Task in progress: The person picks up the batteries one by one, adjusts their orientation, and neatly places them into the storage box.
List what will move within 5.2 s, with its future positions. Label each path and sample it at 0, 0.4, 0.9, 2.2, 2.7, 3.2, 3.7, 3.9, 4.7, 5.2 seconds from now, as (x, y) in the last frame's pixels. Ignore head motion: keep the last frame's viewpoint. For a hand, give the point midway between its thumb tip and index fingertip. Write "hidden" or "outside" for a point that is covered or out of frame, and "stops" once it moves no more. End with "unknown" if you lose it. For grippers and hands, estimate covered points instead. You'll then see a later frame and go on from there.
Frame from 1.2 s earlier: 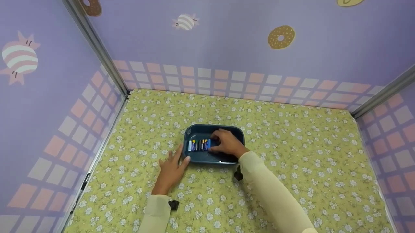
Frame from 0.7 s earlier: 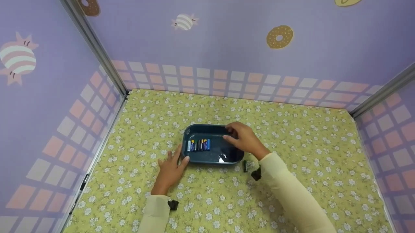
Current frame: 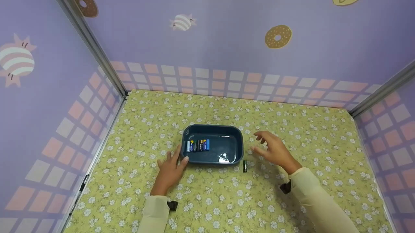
black and green battery: (245, 166) (245, 166) (245, 166) (246, 166) (248, 159) (245, 140) (227, 132) (220, 132) (211, 140) (211, 143)
right hand: (249, 139) (247, 153) (243, 163) (243, 164) (245, 158) (241, 140) (223, 132) (216, 132) (208, 140) (208, 142)

